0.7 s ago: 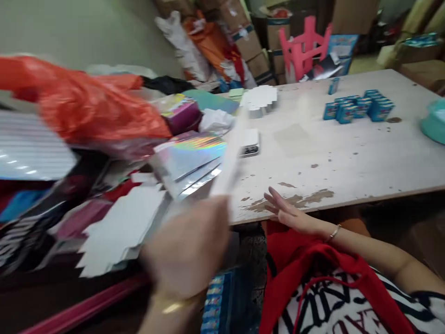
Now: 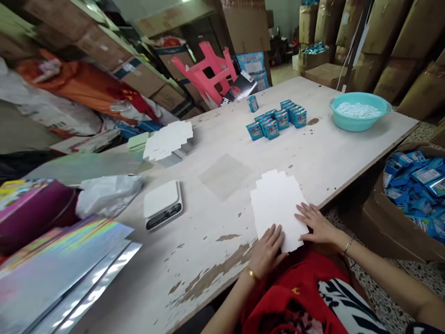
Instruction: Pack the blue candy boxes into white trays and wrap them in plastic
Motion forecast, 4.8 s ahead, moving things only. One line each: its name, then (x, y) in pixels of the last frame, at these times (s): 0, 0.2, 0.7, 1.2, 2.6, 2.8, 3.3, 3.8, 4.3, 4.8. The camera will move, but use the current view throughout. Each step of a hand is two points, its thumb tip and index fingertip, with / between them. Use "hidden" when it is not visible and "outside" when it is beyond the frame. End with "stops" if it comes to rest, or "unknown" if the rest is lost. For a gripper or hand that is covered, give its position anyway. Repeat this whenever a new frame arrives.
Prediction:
stack of flat white tray blanks: (278, 208) (278, 206) (278, 184) stops
white and blue cardboard tray: (278, 208) (279, 205) (278, 199) (279, 205) (283, 200) (283, 200) (281, 198) (279, 196) (282, 195) (283, 192)
left hand: (286, 253)/(285, 232) (284, 250)/(286, 236) (269, 222)/(272, 229) (267, 242)/(274, 237) (296, 241)/(290, 229) (294, 237)/(290, 230) (292, 221)/(291, 217) (292, 237)/(272, 215) (291, 224)/(295, 213) (292, 224)/(295, 213)
right hand: (299, 237)/(294, 213) (305, 246)/(296, 214) (302, 223)/(296, 223) unknown

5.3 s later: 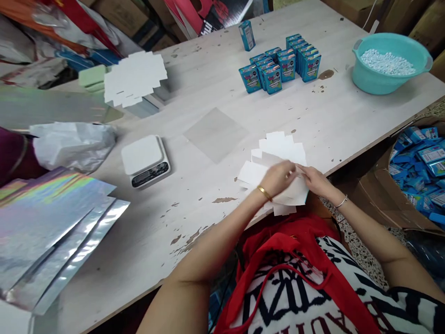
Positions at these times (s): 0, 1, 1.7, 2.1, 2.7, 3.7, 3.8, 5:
white and blue cardboard tray: (274, 181) (279, 189) (276, 181) (277, 178) (278, 177) (273, 182) (276, 179) (282, 170)
left hand: (295, 173)/(294, 171) (268, 174)/(272, 175) (276, 195)/(278, 183) (275, 180)/(274, 179) (274, 189)/(274, 188) (271, 179)/(278, 173) (257, 178)/(272, 173) (286, 200)/(281, 201)
right hand: (302, 175)/(293, 165) (295, 174)/(292, 175) (295, 163)/(290, 165) (290, 189)/(285, 176) (294, 185)/(295, 182) (293, 177)/(288, 173) (287, 192)/(277, 183) (299, 195)/(295, 196)

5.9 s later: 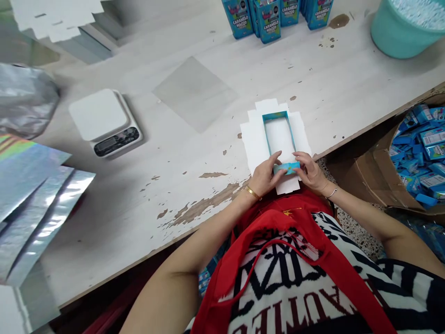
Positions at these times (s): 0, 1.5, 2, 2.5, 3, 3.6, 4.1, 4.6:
white and blue cardboard tray: (280, 142) (278, 143) (296, 98) (288, 84) (285, 91) (285, 93) (284, 96) (281, 96)
bunch of three blue candy boxes: (268, 19) (268, 19) (268, 19) (264, 9) (268, 6) (288, 54) (285, 53) (284, 51)
left hand: (285, 171)/(281, 152) (292, 176)/(286, 179) (273, 45)/(257, 0) (276, 32)/outside (271, 26)/outside (280, 75)/(293, 38) (281, 73)/(294, 49) outside
right hand: (294, 171)/(290, 158) (291, 160)/(292, 141) (307, 115)/(304, 96) (292, 76)/(302, 61) (294, 96)/(301, 61) (295, 97)/(297, 62) (293, 96)/(292, 69) (291, 100)/(294, 65)

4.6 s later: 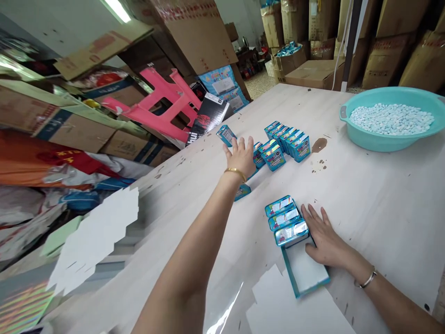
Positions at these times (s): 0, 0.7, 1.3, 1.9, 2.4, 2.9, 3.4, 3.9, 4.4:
white and blue cardboard tray: (302, 258) (299, 256) (303, 255) (309, 265) (306, 263) (309, 262) (318, 268) (313, 284) (313, 284)
bunch of three blue candy boxes: (272, 155) (273, 154) (207, 289) (309, 272) (307, 266) (307, 256) (311, 263) (310, 271) (310, 271)
clear plastic bag: (209, 297) (209, 297) (209, 297) (209, 297) (209, 297) (209, 297) (209, 297) (193, 312) (184, 327)
left hand: (252, 162)/(253, 139) (277, 158)/(267, 133) outside/(130, 250) (307, 300)/(299, 245) (304, 291)/(297, 240) (308, 274)/(300, 234) (342, 289)/(316, 239) (228, 283)/(227, 286) (234, 284)/(228, 284)
right hand: (313, 244)/(301, 207) (314, 245)/(300, 208) (310, 239)/(297, 210) (325, 264)/(315, 235) (327, 266)/(311, 242) (330, 269)/(312, 245) (339, 263)/(329, 231) outside outside

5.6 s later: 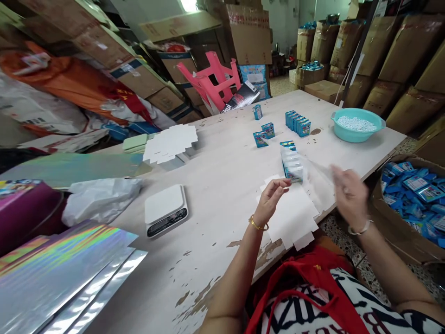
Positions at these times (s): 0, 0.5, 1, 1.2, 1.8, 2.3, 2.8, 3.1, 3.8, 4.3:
white and blue cardboard tray: (293, 171) (291, 173) (292, 170) (288, 168) (249, 258) (277, 246) (278, 238) (274, 239) (275, 236) (263, 263)
bunch of three blue candy boxes: (289, 152) (288, 152) (293, 148) (283, 150) (236, 232) (280, 221) (281, 213) (276, 214) stops
bunch of three blue candy boxes: (293, 168) (291, 171) (291, 171) (283, 177) (235, 293) (271, 268) (272, 258) (266, 261) (263, 257) (266, 284)
clear plastic bag: (311, 178) (326, 154) (316, 162) (311, 161) (287, 197) (296, 188) (293, 188) (294, 189) (290, 187) (287, 187)
left hand: (280, 185)/(284, 187) (277, 151)/(284, 160) (289, 149)/(293, 154) (277, 158)/(282, 159) (224, 253)/(231, 248) (271, 235)/(270, 224) (273, 225)/(273, 216) (270, 225)/(271, 218) (265, 217)/(266, 215) (268, 198)/(267, 202)
right hand: (333, 181)/(328, 167) (319, 163)/(314, 164) (302, 173)/(295, 171) (297, 174)/(291, 168) (286, 214)/(278, 209) (288, 199)/(288, 204) (290, 198)/(285, 200) (288, 199)/(284, 204) (289, 199)/(283, 200) (293, 202)/(290, 205)

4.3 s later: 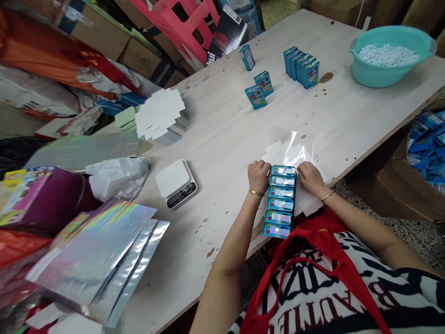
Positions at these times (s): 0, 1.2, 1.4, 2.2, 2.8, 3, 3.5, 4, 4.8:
clear plastic bag: (291, 155) (282, 146) (283, 147) (274, 170) (269, 193) (264, 207) (257, 212) (252, 207) (260, 219)
left hand: (271, 167)/(271, 171) (267, 177)/(264, 183) (267, 177)/(266, 183) (262, 200)/(262, 205) (262, 228)/(262, 233) (263, 240)/(264, 244) (230, 225)/(229, 221) (217, 195)/(218, 196) (257, 252)/(262, 251)
right hand: (298, 170)/(296, 173) (296, 179)/(296, 181) (296, 179)/(301, 180) (293, 191)/(297, 194) (291, 218)/(294, 218) (292, 226)/(296, 227) (288, 232)/(292, 232) (289, 229)/(292, 230) (285, 229)/(289, 228)

